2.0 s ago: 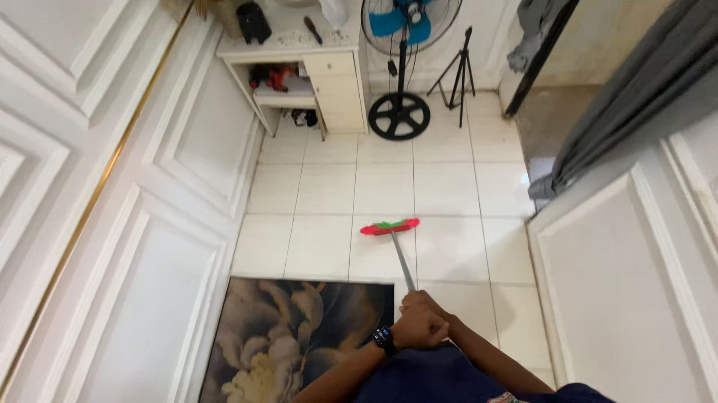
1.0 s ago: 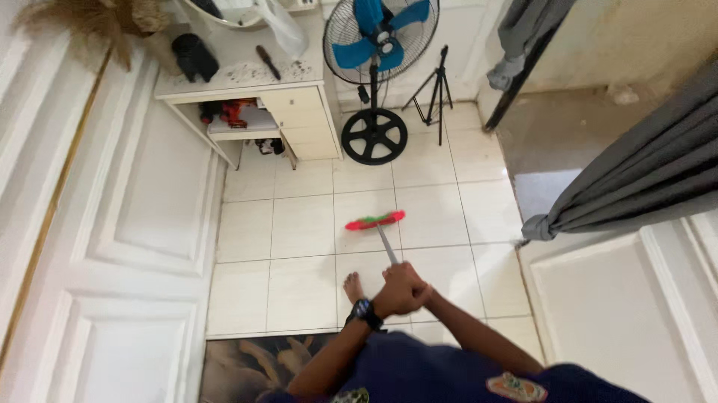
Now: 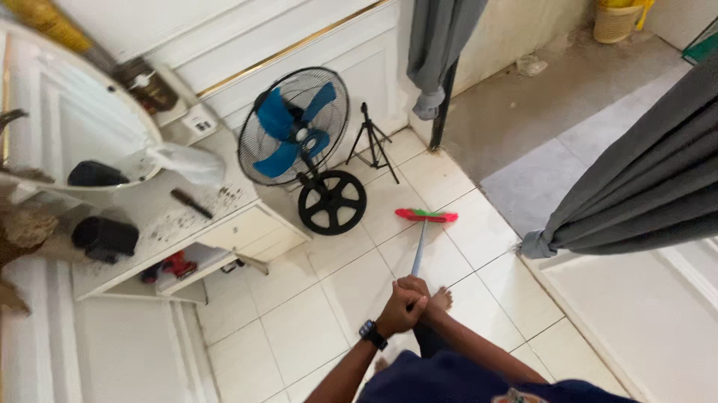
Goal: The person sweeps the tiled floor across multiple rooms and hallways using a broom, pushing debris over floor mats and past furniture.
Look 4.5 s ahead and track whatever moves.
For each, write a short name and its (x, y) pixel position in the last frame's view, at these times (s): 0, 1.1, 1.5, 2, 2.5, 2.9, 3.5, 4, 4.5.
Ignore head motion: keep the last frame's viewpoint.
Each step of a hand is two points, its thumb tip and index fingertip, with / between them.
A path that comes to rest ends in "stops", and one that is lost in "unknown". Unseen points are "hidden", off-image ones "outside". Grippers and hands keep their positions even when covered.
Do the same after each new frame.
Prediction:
red and green broom with gray handle: (423, 231) (499, 155) (471, 181) (470, 207) (489, 282) (596, 315) outside outside outside
left hand: (424, 295)/(415, 305) (500, 216)/(488, 215) (446, 207)/(435, 201) (433, 225)/(425, 215) (451, 267)/(444, 258) (488, 332)/(481, 315) outside outside outside
right hand: (397, 278)/(399, 282) (466, 196)/(469, 201) (424, 207)/(427, 212) (427, 217)/(429, 223) (445, 252)/(445, 259) (501, 293)/(500, 299) (513, 373)/(509, 374) outside outside

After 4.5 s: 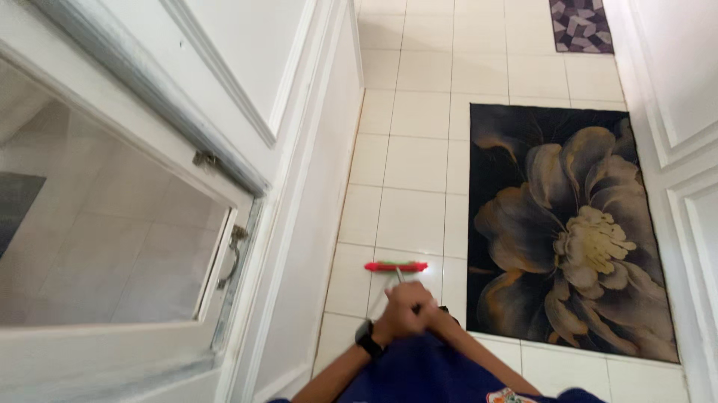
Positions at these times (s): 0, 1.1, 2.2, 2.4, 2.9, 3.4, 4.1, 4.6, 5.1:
red and green broom with gray handle: (398, 272) (393, 100) outside outside outside outside outside outside outside
left hand: (436, 303)/(427, 308) (425, 125)/(418, 130) outside/(426, 6) outside/(441, 9) outside outside outside outside outside
right hand: (390, 303)/(399, 301) (387, 146)/(400, 150) (398, 35)/(406, 42) (407, 33)/(415, 39) outside outside outside outside outside

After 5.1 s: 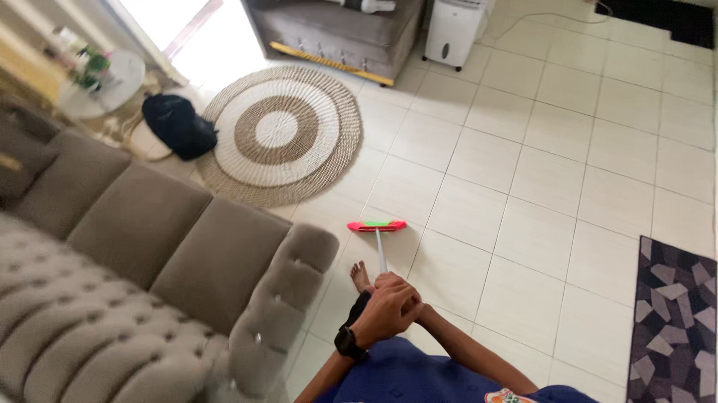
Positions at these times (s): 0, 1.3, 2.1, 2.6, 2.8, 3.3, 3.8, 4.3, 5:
red and green broom with gray handle: (378, 238) (411, 57) (462, 8) outside outside outside outside (686, 3) outside
left hand: (417, 303)/(412, 299) (419, 93)/(419, 91) (475, 16)/(478, 21) outside outside outside outside outside outside
right hand: (371, 292)/(385, 295) (398, 107)/(399, 104) (445, 52)/(449, 51) (460, 6)/(464, 12) outside (504, 0)/(508, 6) outside (625, 19)/(624, 25) outside

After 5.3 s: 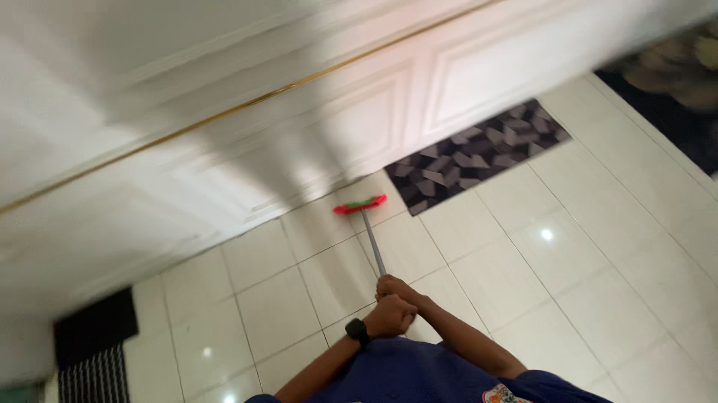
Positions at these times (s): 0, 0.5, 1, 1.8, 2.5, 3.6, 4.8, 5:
red and green broom with gray handle: (367, 222) (500, 256) (604, 219) (676, 221) outside outside outside outside
left hand: (410, 316)/(408, 323) (520, 343)/(517, 348) (614, 311)/(602, 314) (697, 165)/(692, 174) (692, 209)/(680, 210) outside outside outside
right hand: (376, 300)/(384, 298) (475, 300)/(483, 308) (562, 273)/(569, 283) (613, 188)/(623, 195) (663, 181)/(664, 189) outside outside outside

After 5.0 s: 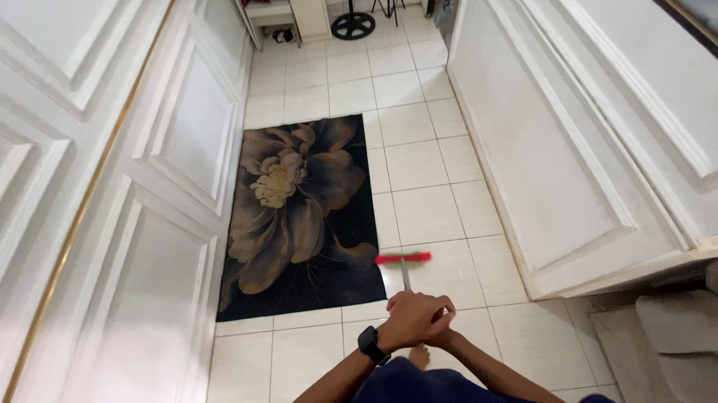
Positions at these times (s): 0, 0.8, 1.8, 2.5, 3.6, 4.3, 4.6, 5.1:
red and green broom with gray handle: (404, 268) (395, 154) (395, 71) (393, 35) outside outside outside outside
left hand: (447, 318)/(448, 315) (430, 205)/(429, 207) (424, 98)/(424, 99) (424, 20)/(424, 25) outside outside outside outside
right hand: (400, 332)/(401, 328) (391, 218)/(392, 216) (392, 119)/(395, 122) (396, 79)/(398, 79) (362, 26)/(361, 25) outside outside outside

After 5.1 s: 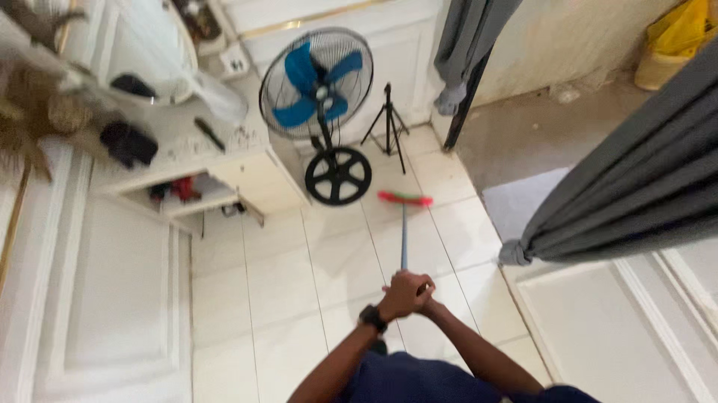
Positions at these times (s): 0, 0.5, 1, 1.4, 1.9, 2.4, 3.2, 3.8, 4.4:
red and green broom with gray handle: (405, 217) (424, 198) (451, 165) (449, 151) (459, 135) (465, 174) (532, 310) (524, 341) (602, 371)
left hand: (433, 290)/(430, 288) (426, 247)/(429, 245) (464, 180)/(471, 176) (462, 148)/(470, 146) (398, 162)/(406, 164) (397, 188)/(406, 193) (449, 278)/(457, 281) (476, 321)/(475, 337) (581, 349)/(581, 367)
right hand: (384, 293)/(379, 276) (386, 267)/(384, 252) (417, 215)/(418, 203) (418, 181)/(422, 173) (391, 176)/(401, 172) (407, 195)/(418, 197) (452, 256)/(448, 258) (472, 324)/(479, 324) (562, 353)/(563, 371)

